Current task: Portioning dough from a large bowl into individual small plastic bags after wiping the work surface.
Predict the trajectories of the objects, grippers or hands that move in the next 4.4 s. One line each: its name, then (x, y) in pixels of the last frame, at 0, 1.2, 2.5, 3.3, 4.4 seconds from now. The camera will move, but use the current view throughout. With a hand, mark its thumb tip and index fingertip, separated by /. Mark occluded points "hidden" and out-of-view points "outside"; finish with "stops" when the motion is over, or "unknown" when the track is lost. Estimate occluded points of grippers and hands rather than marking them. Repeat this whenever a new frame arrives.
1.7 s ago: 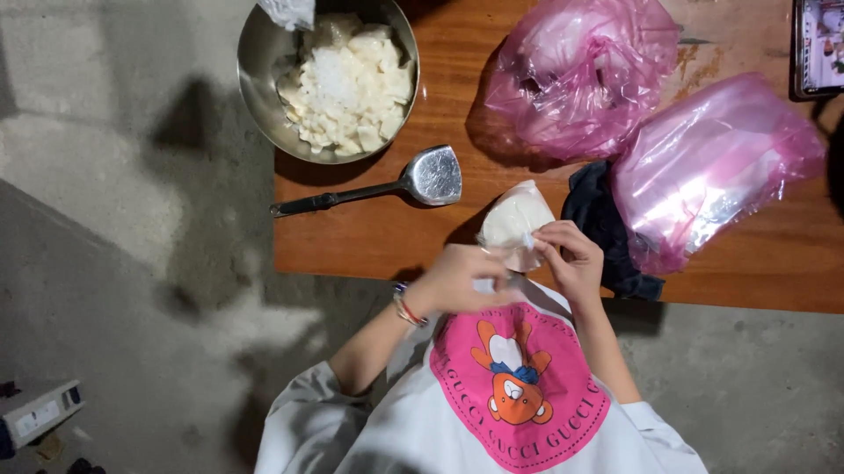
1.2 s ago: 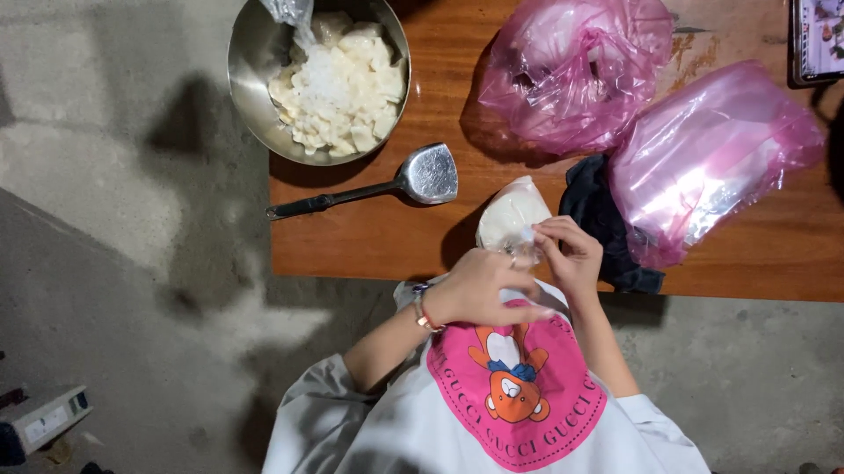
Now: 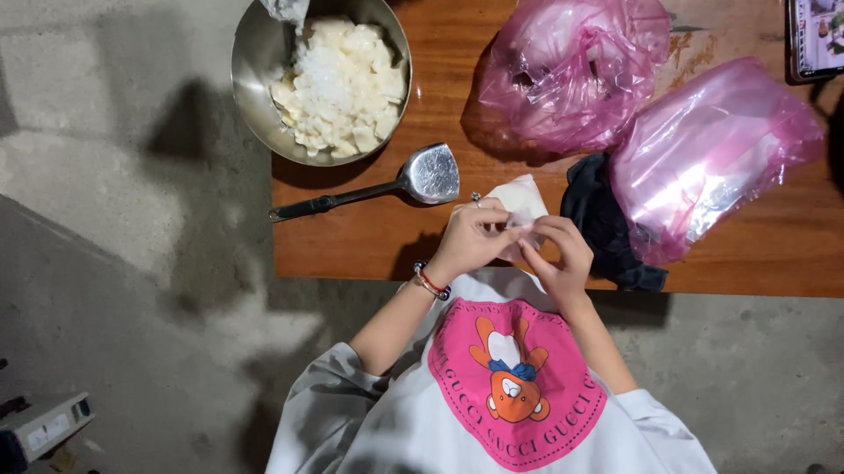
left hand: (526, 228)/(518, 229) (541, 227)/(535, 212) (532, 206)/(519, 199) (519, 186)/(518, 176) (510, 242)/(520, 153)
right hand: (517, 240)/(531, 228) (625, 169)/(618, 166) (602, 141)/(604, 148) (495, 228)/(537, 157) (504, 215)/(546, 171)

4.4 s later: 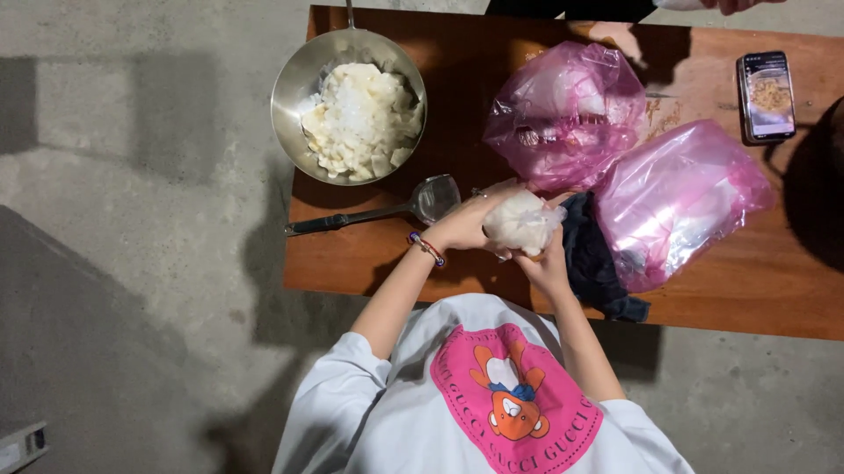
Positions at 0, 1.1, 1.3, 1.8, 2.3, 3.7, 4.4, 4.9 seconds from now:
small clear plastic bag of white powder: (520, 222) (528, 210) (528, 203) (519, 200) (524, 197) (529, 202) (510, 185) (505, 185)
left hand: (517, 262)/(528, 185) (537, 235)/(528, 171) (533, 240)/(533, 171) (508, 227)/(516, 165) (520, 230)/(524, 163) (511, 166)/(514, 170) (505, 211)/(487, 158) (522, 229)/(485, 161)
right hand: (510, 243)/(548, 205) (509, 235)/(530, 204) (518, 225)/(542, 188) (491, 237)/(570, 190) (509, 219)/(555, 183) (563, 187)/(549, 195) (486, 212)/(515, 183) (470, 216)/(501, 185)

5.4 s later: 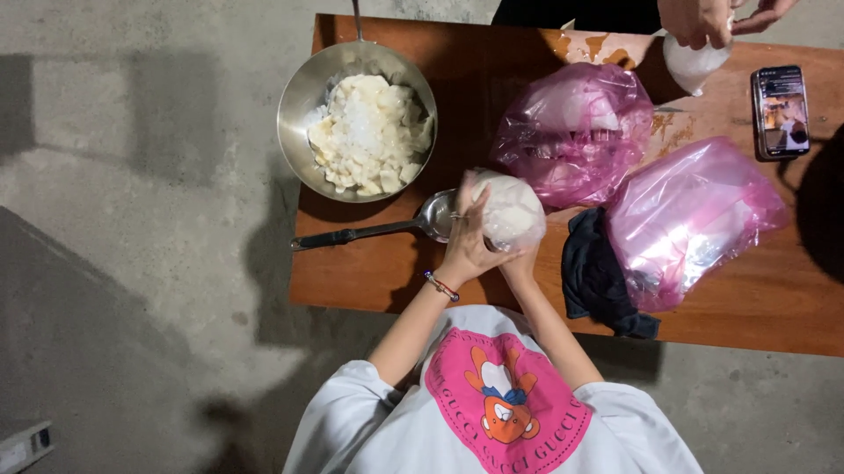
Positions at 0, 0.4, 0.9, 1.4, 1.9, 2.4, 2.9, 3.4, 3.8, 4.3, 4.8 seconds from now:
small clear plastic bag of white powder: (509, 212) (496, 222) (484, 225) (495, 227) (507, 226) (513, 221) (495, 210) (463, 81) stops
left hand: (523, 253)/(488, 187) (516, 241)/(473, 179) (500, 240)/(471, 178) (514, 243)/(474, 170) (503, 244)/(488, 164) (505, 232)/(489, 169) (500, 241)/(452, 194) (345, 269)/(336, 266) (339, 264)/(337, 263) (340, 266)/(307, 270) (345, 264)/(323, 262)
right hand: (475, 232)/(509, 198) (477, 235)/(511, 199) (481, 240)/(517, 200) (488, 234)/(529, 194) (490, 228)/(537, 183) (484, 217)/(526, 185) (489, 226)/(543, 178) (561, 259)/(601, 231) (612, 281)/(609, 276) stops

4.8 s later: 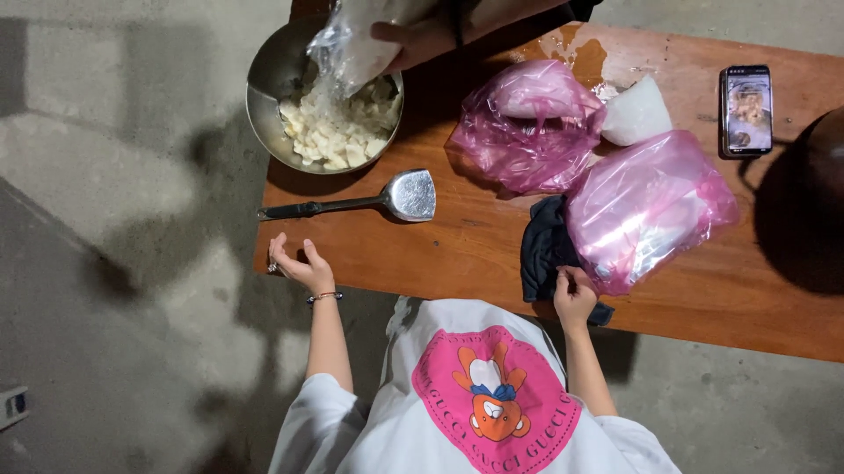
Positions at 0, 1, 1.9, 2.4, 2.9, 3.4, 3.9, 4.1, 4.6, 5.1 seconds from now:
metal spatula with black handle: (351, 204) (351, 204) (351, 204) (351, 204) (351, 204) (351, 204) (351, 204) (351, 204) (351, 204) (377, 233)
left hand: (305, 238)/(283, 235) (314, 237)/(305, 237) (312, 238)/(304, 238) (312, 237)/(303, 237) (312, 237)/(303, 238) (313, 237)/(304, 237) (309, 240)/(302, 239) (301, 247)/(298, 244) (176, 199)/(177, 192) (181, 70)/(185, 70)
right hand: (567, 270)/(560, 268) (566, 271)/(559, 268) (566, 271)/(558, 270) (564, 271)/(559, 270) (565, 271)/(559, 269) (567, 269)/(560, 269) (567, 272)/(564, 268) (568, 270)/(568, 266) (316, 243)/(320, 220) (303, 253)/(321, 252)

